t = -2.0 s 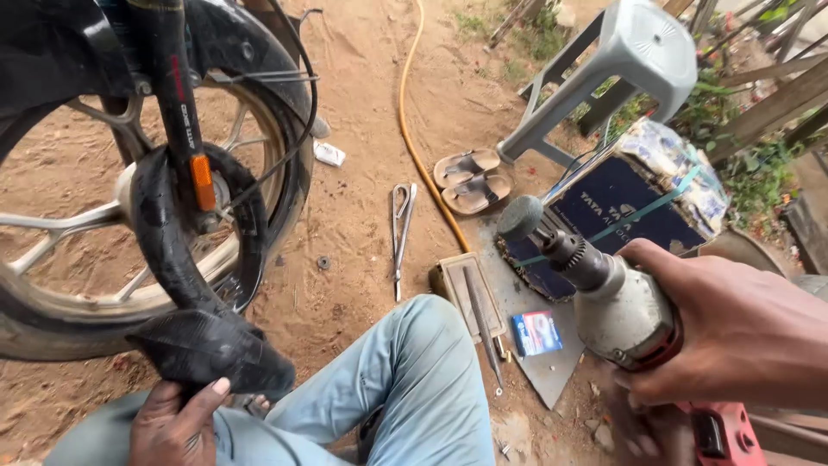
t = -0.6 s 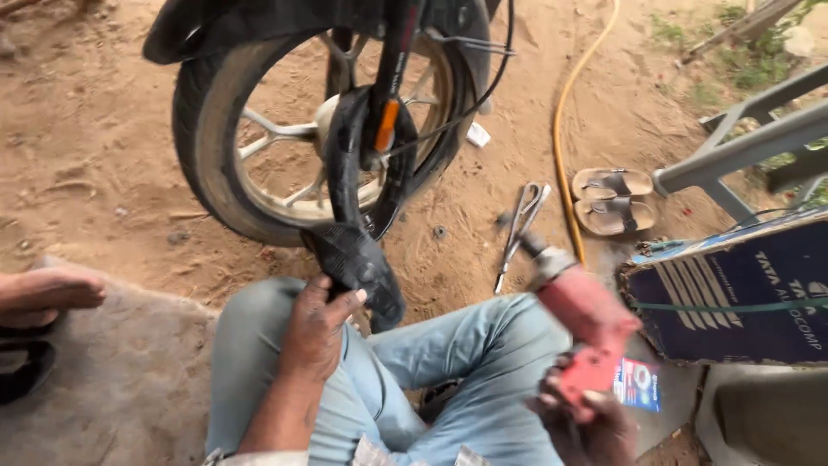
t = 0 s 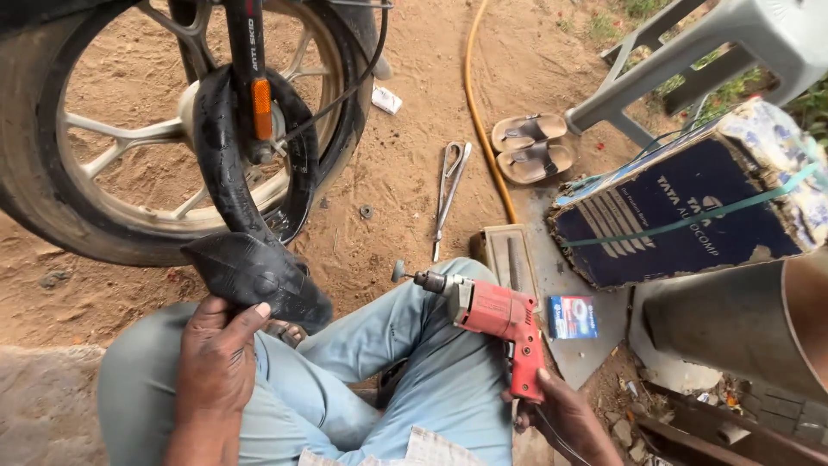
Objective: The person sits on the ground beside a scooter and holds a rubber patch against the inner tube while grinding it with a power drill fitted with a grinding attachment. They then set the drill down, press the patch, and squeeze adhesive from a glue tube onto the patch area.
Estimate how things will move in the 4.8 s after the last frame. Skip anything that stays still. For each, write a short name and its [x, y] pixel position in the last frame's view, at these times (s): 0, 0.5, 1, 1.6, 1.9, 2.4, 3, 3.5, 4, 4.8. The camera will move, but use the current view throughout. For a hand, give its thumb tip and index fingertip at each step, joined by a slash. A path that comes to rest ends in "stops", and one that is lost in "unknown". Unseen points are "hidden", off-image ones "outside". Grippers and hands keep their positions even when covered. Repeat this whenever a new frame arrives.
red power drill with grinding attachment: [492, 311] [501, 307] [501, 307] [492, 308] [490, 312] [492, 312] [465, 326] [414, 351] [408, 348] [406, 348]
black rubber inner tube: [252, 269] [268, 261] [275, 260] [264, 275] [263, 278] [261, 282] [257, 278] stops
left hand: [263, 310]/[259, 288] [271, 304]/[266, 282] [269, 302]/[264, 283] [274, 316]/[270, 290] [277, 319]/[269, 298] [276, 320]/[271, 299] [215, 293]/[246, 279] [221, 297]/[253, 299] [234, 297]/[263, 300] [242, 297]/[271, 306]

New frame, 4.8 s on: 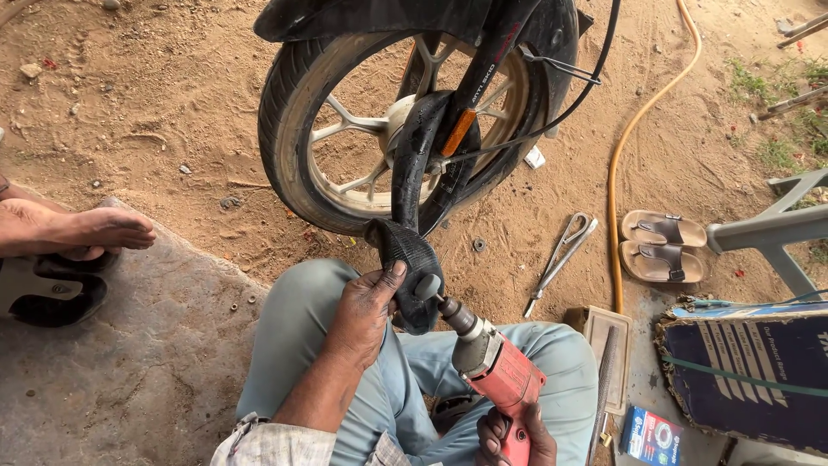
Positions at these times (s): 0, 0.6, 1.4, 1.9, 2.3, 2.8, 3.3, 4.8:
right hand: [539, 406]/[501, 430] [536, 408]/[501, 434] [535, 407]/[499, 433] [537, 408]/[502, 400] [537, 408]/[500, 406] [542, 408]/[506, 391] [541, 408]/[506, 388] [534, 404]/[495, 414]

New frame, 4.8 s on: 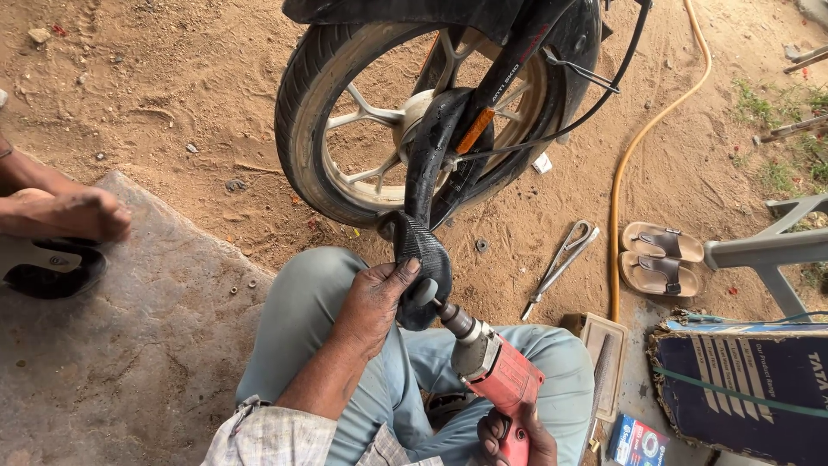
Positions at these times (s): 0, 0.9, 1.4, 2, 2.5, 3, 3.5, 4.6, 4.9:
right hand: [537, 406]/[497, 414] [540, 411]/[505, 389] [538, 410]/[498, 406] [539, 410]/[505, 387] [539, 411]/[504, 387] [540, 412]/[508, 388] [540, 411]/[507, 389] [545, 409]/[509, 391] [543, 408]/[505, 402]

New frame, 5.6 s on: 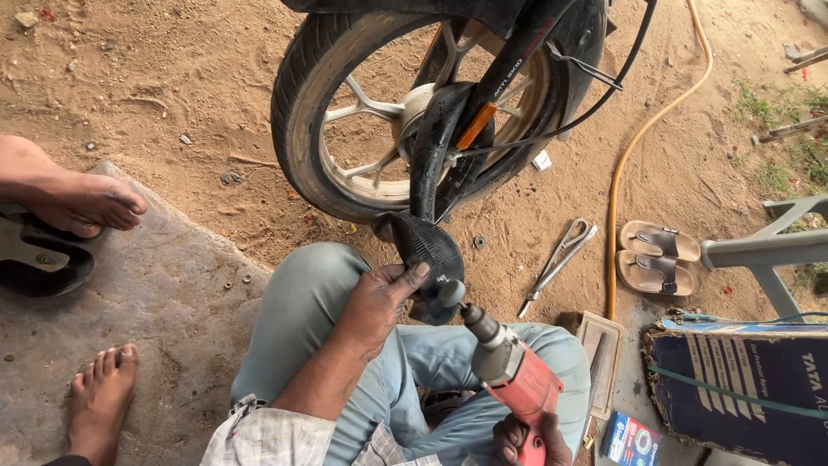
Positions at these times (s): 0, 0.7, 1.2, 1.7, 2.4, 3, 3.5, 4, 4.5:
right hand: [557, 416]/[517, 436] [551, 413]/[514, 436] [552, 416]/[518, 395] [547, 417]/[516, 389] [546, 413]/[514, 394] [545, 413]/[513, 400] [545, 412]/[514, 390] [546, 412]/[507, 430] [549, 412]/[509, 400]

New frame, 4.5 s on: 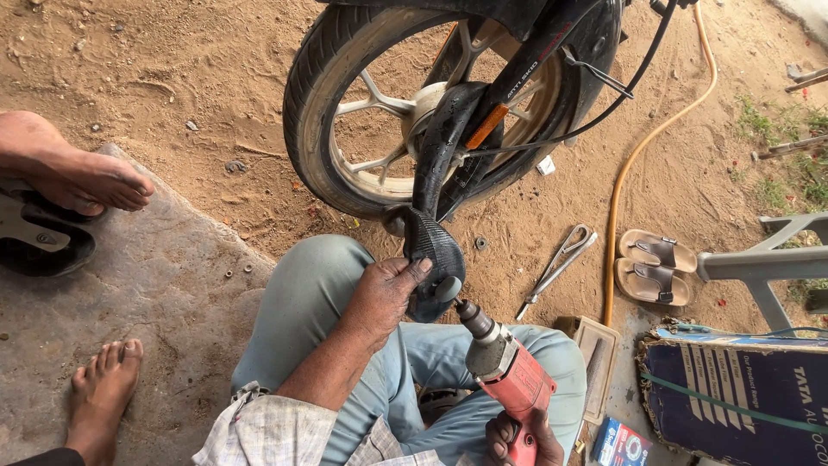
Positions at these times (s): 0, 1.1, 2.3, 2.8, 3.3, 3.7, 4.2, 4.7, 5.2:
right hand: [547, 414]/[507, 401] [556, 417]/[518, 438] stops

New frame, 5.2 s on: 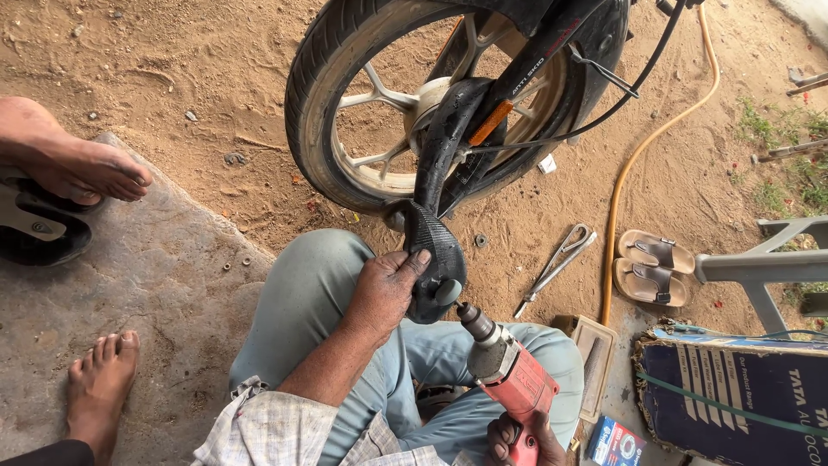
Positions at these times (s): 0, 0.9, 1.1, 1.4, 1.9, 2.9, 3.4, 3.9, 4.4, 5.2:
left hand: [427, 254]/[437, 269] [427, 253]/[437, 271] [427, 253]/[437, 271] [425, 253]/[437, 268] [427, 252]/[437, 269] [427, 251]/[437, 268] [428, 252]/[437, 271] [433, 280]/[443, 278] [432, 275]/[442, 273] [430, 273]/[443, 270]

